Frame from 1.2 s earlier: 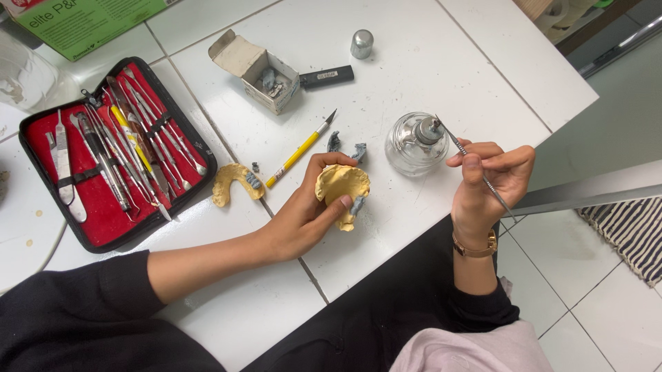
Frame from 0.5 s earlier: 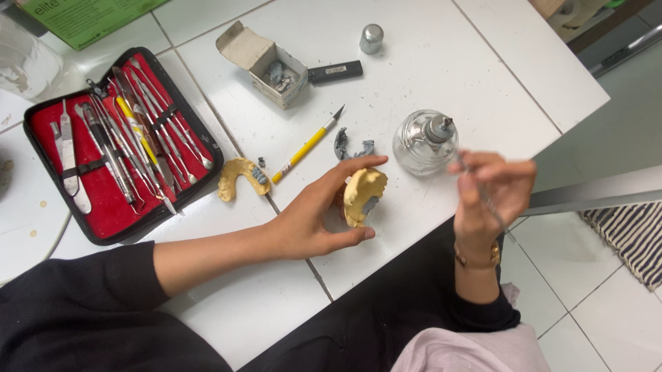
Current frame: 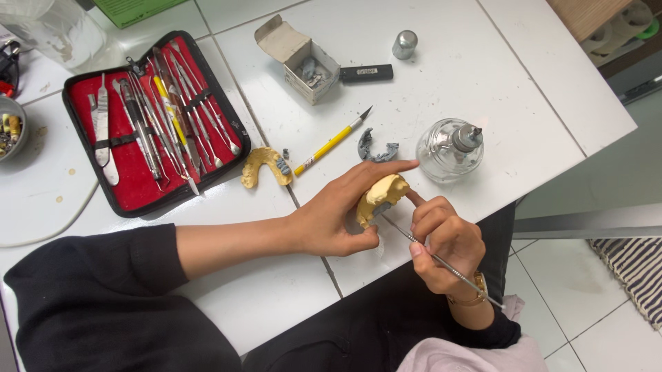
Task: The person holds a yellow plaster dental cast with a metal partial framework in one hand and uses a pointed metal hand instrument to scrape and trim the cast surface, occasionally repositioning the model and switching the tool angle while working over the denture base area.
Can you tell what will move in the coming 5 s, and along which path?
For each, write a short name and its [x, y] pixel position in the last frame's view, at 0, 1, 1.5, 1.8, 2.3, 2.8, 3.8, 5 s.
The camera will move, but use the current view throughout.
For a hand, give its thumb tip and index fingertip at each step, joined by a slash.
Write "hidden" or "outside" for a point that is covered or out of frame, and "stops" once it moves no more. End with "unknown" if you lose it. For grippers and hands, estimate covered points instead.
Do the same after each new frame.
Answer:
yellow plaster dental cast with base: [381, 198] [382, 208] [381, 208] [381, 208] [381, 209] [383, 211] stops
left hand: [369, 236]/[410, 162] [366, 243]/[415, 180] [366, 242]/[417, 180] [365, 242]/[416, 180] [365, 243]/[416, 183] [366, 243]/[418, 188] [367, 242]/[418, 188] [364, 244]/[416, 193]

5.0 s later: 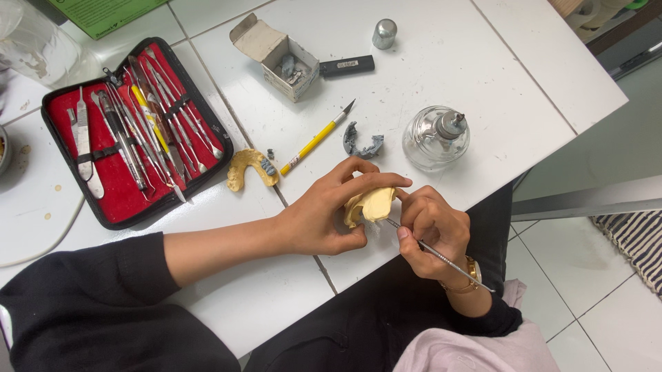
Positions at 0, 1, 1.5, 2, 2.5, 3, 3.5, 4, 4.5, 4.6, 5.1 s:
yellow plaster dental cast with base: [371, 205] [368, 208] [368, 211] [368, 209] [368, 208] [370, 209] [371, 209] [370, 207] [360, 219] [356, 220] [344, 225]
thin metal carving instrument: [439, 255] [439, 256] [438, 257] [438, 257] [441, 253] [440, 256] [442, 255] [440, 257] [425, 263] [422, 265] [411, 268]
left hand: [356, 235]/[403, 181] [355, 239]/[399, 187] [355, 240]/[397, 187] [356, 238]/[396, 188] [357, 238]/[396, 186] [358, 238]/[398, 186] [359, 237]/[400, 185] [359, 237]/[399, 185] [352, 244]/[387, 197] [349, 248]/[382, 200] [342, 254]/[370, 202]
right hand: [402, 229]/[419, 237] [403, 230]/[419, 240] [404, 229]/[419, 239] [404, 228]/[419, 238] [407, 227]/[422, 237] [406, 227]/[421, 237] [409, 227]/[422, 235] [406, 227]/[418, 236] [398, 241]/[411, 252] [395, 245]/[408, 255] [388, 253]/[402, 263]

